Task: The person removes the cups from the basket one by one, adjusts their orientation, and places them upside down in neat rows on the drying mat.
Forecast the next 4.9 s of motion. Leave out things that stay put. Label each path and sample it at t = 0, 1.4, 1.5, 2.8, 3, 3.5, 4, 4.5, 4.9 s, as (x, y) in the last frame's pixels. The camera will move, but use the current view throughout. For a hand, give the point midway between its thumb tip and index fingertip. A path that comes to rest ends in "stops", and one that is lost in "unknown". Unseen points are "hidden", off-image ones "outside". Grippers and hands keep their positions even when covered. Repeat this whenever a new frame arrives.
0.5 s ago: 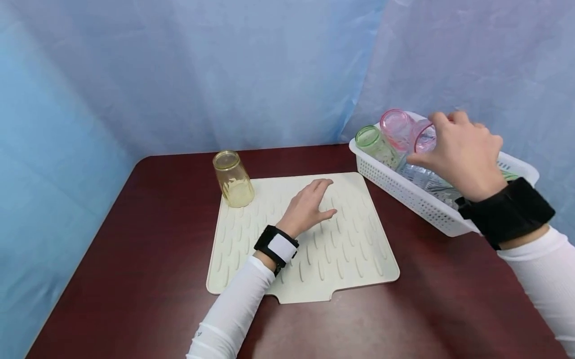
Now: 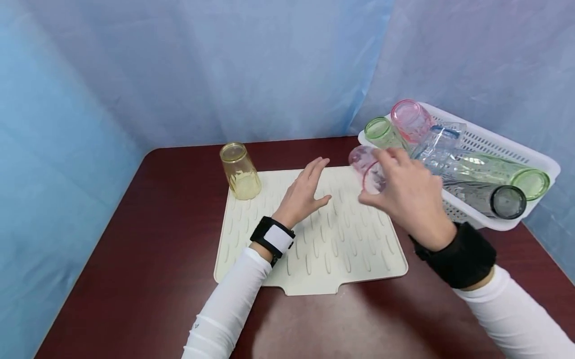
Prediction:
pink translucent cup: (370, 170) (323, 199) (322, 200) (317, 200) (316, 190) (300, 169) stops
left hand: (331, 179) (309, 179) (310, 179) (324, 180) (321, 171) (308, 150) (314, 152) (314, 150) (315, 146)
right hand: (371, 172) (322, 185) (319, 186) (316, 196) (328, 192) (344, 189) (346, 189) (368, 187) (471, 178)

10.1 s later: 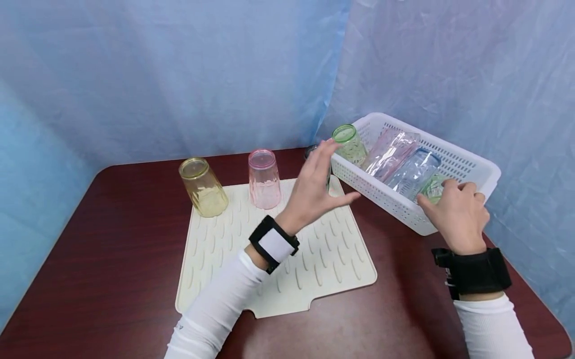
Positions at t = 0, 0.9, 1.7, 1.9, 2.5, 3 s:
green translucent cup: (437, 193) (438, 195) (441, 194) (446, 189) (461, 178) (455, 168)
left hand: (350, 170) (364, 192) (359, 192) stops
right hand: (434, 194) (436, 202) (462, 170) (464, 167) (486, 145) (487, 131)

